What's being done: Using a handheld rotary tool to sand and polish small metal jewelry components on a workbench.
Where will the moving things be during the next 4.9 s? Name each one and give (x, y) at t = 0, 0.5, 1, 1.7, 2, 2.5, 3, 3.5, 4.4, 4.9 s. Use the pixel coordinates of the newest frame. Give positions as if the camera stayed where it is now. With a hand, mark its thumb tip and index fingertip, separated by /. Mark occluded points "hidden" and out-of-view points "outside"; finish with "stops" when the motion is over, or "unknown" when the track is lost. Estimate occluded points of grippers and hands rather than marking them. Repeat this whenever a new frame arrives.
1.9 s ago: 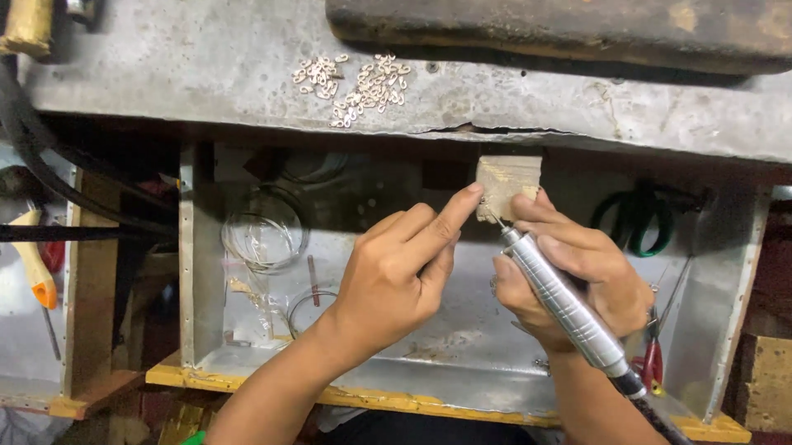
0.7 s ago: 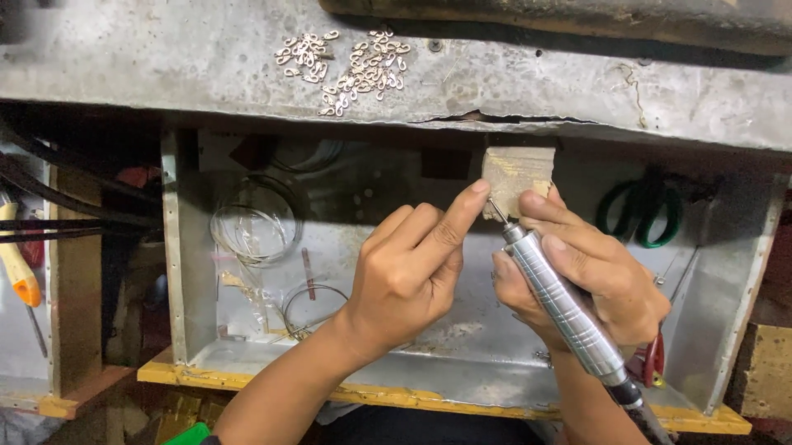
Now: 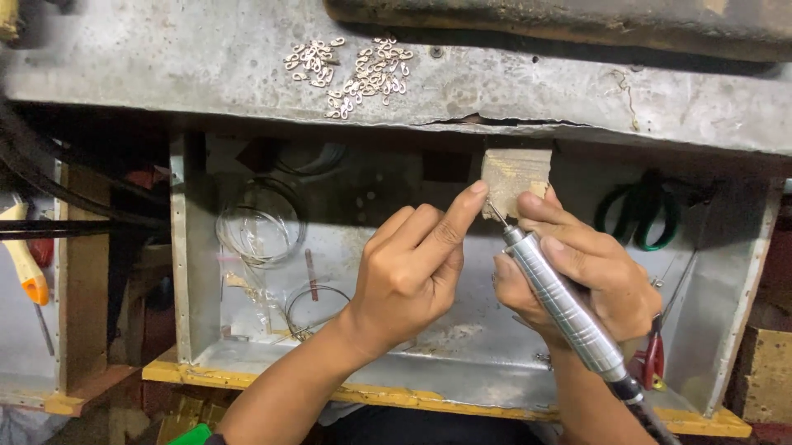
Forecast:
silver rotary tool handpiece: (566, 305) (583, 315) (685, 328) (643, 307) (605, 321) (565, 331) (582, 327) (587, 326) (580, 307) (573, 301)
small pliers with red handles: hidden (327, 151) (437, 251) (501, 252) (440, 249) (436, 271) (478, 325) (507, 294) hidden hidden
small metal jewelry clasp: hidden hidden hidden hidden (487, 266) (502, 271) (520, 278) (520, 282) (496, 202) (497, 201)
left hand: (451, 222)/(478, 191) (334, 176)/(321, 63) (464, 278)/(466, 270) (470, 277)/(487, 279) (480, 263)/(479, 266) (472, 280)/(479, 241) (476, 320)/(508, 277) (458, 317)/(515, 281) (442, 231)/(487, 191) (440, 226)/(488, 191)
right hand: (493, 255)/(545, 248) (501, 267)/(558, 253) (620, 291)/(662, 270) (581, 273)/(623, 258) (534, 277)/(546, 279) (498, 288)/(509, 282) (519, 282)/(530, 278) (512, 288)/(530, 282) (500, 263)/(560, 246) (499, 256)/(553, 244)

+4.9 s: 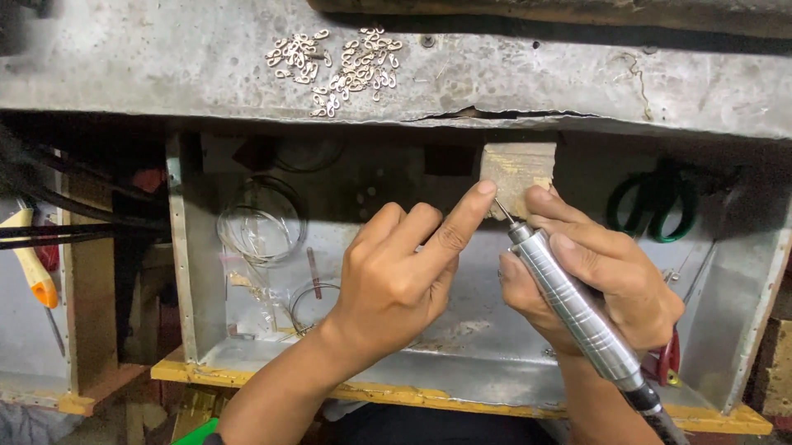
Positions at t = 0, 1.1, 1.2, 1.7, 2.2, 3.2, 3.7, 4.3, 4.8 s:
silver rotary tool handpiece: (575, 307) (614, 324) (646, 327) (694, 316) (660, 326) (588, 352) (586, 345) (602, 333) (574, 309)
small pliers with red handles: hidden (307, 210) (369, 223) (498, 251) (500, 247) (472, 332) (498, 311) hidden hidden
small metal jewelry clasp: hidden hidden hidden hidden hidden (518, 298) (518, 294) (491, 199) (494, 197)
left hand: (435, 226)/(484, 189) (328, 209)/(283, 121) (381, 249)/(366, 198) (466, 281)/(479, 287) (474, 281)/(496, 275) (469, 336)/(493, 282) (459, 326)/(510, 291) (458, 227)/(483, 190) (446, 226)/(484, 189)
right hand: (498, 258)/(554, 246) (534, 286)/(585, 269) (576, 293)/(622, 275) (636, 278)/(672, 259) (584, 285)/(625, 267) (515, 305)/(529, 297) (516, 301)/(529, 296) (514, 284)/(578, 262) (497, 259)/(554, 246)

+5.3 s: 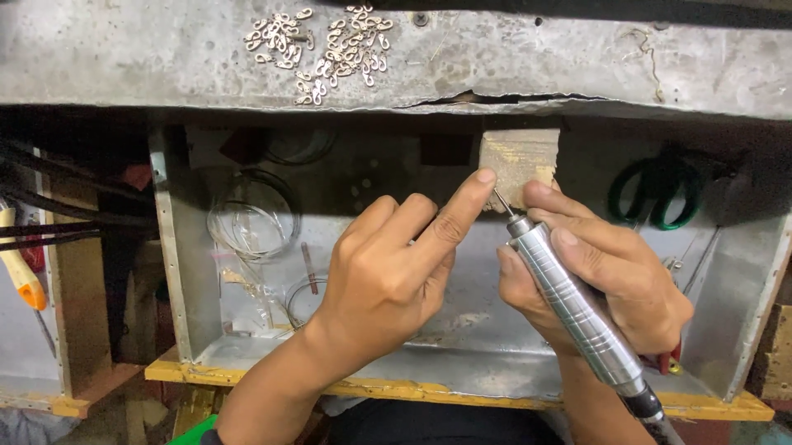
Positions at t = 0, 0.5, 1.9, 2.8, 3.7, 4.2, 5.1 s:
silver rotary tool handpiece: (575, 303) (577, 303) (600, 338) (725, 332) (568, 337) (599, 330) (628, 330)
small pliers with red handles: hidden hidden (292, 167) (530, 231) (449, 262) (483, 326) hidden
small metal jewelry clasp: hidden hidden hidden hidden (498, 282) (525, 274) (495, 186)
left hand: (435, 221)/(483, 179) (437, 219)/(483, 178) (304, 180)/(296, 53) (515, 254)/(504, 270) (492, 278)/(495, 283) (477, 327)/(514, 273) (445, 221)/(488, 177)
right hand: (506, 244)/(563, 234) (508, 235)/(561, 232) (524, 295)/(576, 288) (662, 278)/(711, 268) (491, 291)/(506, 284) (526, 277)/(535, 274) (539, 274)/(603, 258)

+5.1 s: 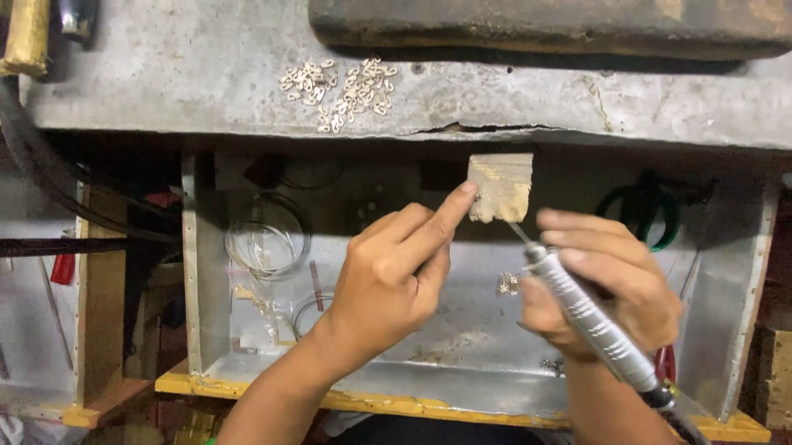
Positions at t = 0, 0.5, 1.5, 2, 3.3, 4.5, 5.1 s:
silver rotary tool handpiece: (592, 318) (551, 291) (550, 294) (556, 296) (675, 327) (553, 343) (570, 332)
small pliers with red handles: hidden hidden hidden hidden (502, 261) (444, 275) (472, 314)
small metal jewelry clasp: hidden hidden hidden hidden hidden (486, 291) (503, 278)
left hand: (438, 229)/(471, 189) (434, 227)/(470, 189) (433, 225)/(472, 189) (432, 225)/(472, 189) (467, 293)/(485, 290) (479, 294)/(483, 293) (461, 319)/(490, 278)
right hand: (518, 274)/(568, 256) (486, 259)/(532, 236) (486, 258)/(531, 239) (487, 253)/(534, 242) (623, 288)/(656, 275) (485, 300)/(494, 297) (499, 285)/(512, 284)

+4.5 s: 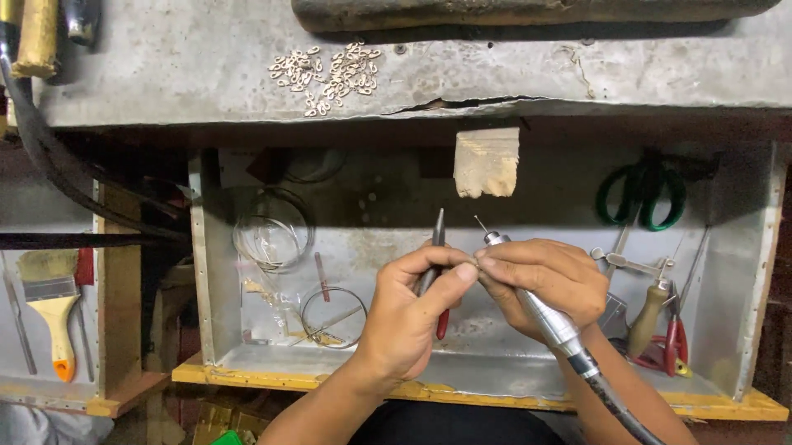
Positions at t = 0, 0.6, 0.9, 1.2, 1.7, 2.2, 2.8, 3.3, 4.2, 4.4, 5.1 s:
silver rotary tool handpiece: (542, 310) (559, 300) (559, 299) (560, 297) (604, 283) (550, 270) (541, 263) (540, 263) (546, 275) (543, 270) (559, 271)
small pliers with red handles: (436, 251) (462, 287) (467, 279) (478, 266) hidden hidden hidden hidden hidden hidden hidden
small metal jewelry clasp: (476, 265) (492, 250) (492, 251) (493, 251) (468, 189) (469, 179) (469, 178) (469, 178) (468, 178) (469, 179) (473, 185)
left hand: (469, 268)/(475, 267) (453, 294)/(478, 249) (447, 290)/(478, 250) (442, 282)/(480, 250) (447, 225)/(456, 181) (431, 201)/(455, 166) (435, 200)/(454, 170) (434, 198)/(454, 169) (433, 201)/(455, 171) (433, 201)/(455, 170) (443, 201)/(456, 168)
right hand: (474, 272)/(483, 269) (489, 258)/(501, 256) (492, 254)/(502, 253) (491, 252)/(500, 254) (560, 262)/(585, 233) (487, 244)/(524, 207) (477, 226)/(520, 217) (477, 227)/(515, 212) (509, 254)/(528, 208) (492, 241)/(522, 206) (487, 236)/(533, 215)

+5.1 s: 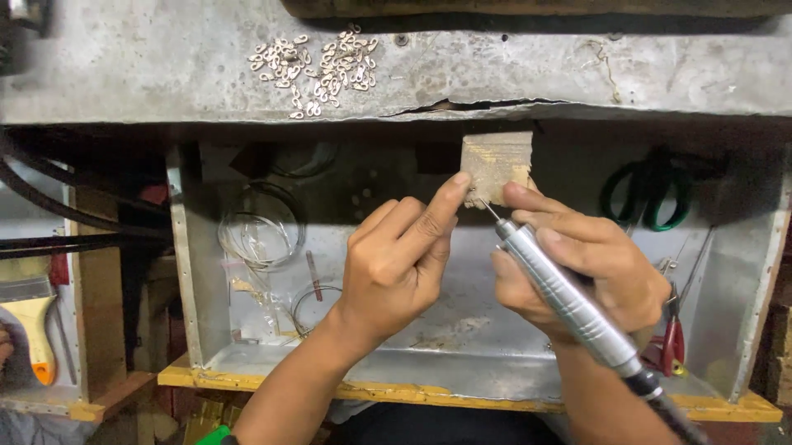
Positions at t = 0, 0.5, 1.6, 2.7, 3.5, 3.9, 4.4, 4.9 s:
silver rotary tool handpiece: (569, 297) (614, 324) (659, 317) (590, 327) (590, 332) (606, 314) (562, 295) (552, 297)
small pliers with red handles: hidden (278, 154) (504, 231) (489, 329) (496, 311) hidden hidden hidden
small metal jewelry clasp: hidden hidden hidden (521, 273) (524, 272) (474, 196) stops
left hand: (444, 214)/(460, 182) (292, 176)/(284, 65) (477, 266)/(489, 263) (497, 333)/(512, 270) (476, 314)/(516, 274) (451, 235)/(465, 187) (438, 218)/(462, 182) (438, 219)/(461, 185)
right hand: (491, 251)/(544, 238) (546, 278)/(592, 268) (591, 273)/(632, 262) (530, 275)/(534, 276) (524, 274)/(534, 274) (529, 274)/(578, 265) (485, 255)/(540, 242) (487, 253)/(535, 240)

